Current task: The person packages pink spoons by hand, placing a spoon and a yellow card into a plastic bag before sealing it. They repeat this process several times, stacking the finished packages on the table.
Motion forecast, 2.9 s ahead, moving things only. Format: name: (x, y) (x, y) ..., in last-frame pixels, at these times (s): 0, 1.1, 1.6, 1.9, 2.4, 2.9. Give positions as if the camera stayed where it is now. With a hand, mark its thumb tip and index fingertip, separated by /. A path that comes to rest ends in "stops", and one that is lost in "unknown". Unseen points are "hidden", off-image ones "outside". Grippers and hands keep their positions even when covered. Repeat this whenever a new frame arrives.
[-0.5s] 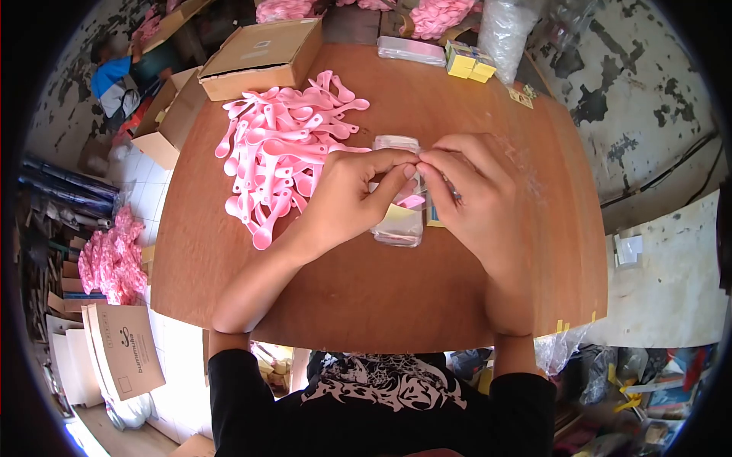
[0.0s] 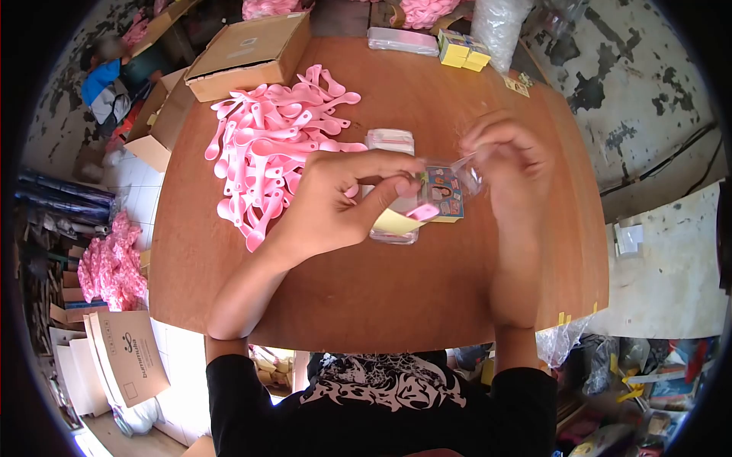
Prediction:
clear plastic bag with pink spoon and yellow card: (392, 214) (390, 201) (400, 201) (400, 202) (401, 204) (395, 193)
left hand: (397, 178)/(412, 160) (384, 158)/(387, 148) (381, 156)/(392, 145) (367, 160)/(390, 154) (377, 169)/(388, 159) (388, 187)/(390, 131)
right hand: (483, 147)/(481, 144) (426, 166)/(420, 154) (446, 167)/(435, 158) (452, 169)/(438, 163) (446, 180)/(436, 168) (424, 186)/(439, 153)

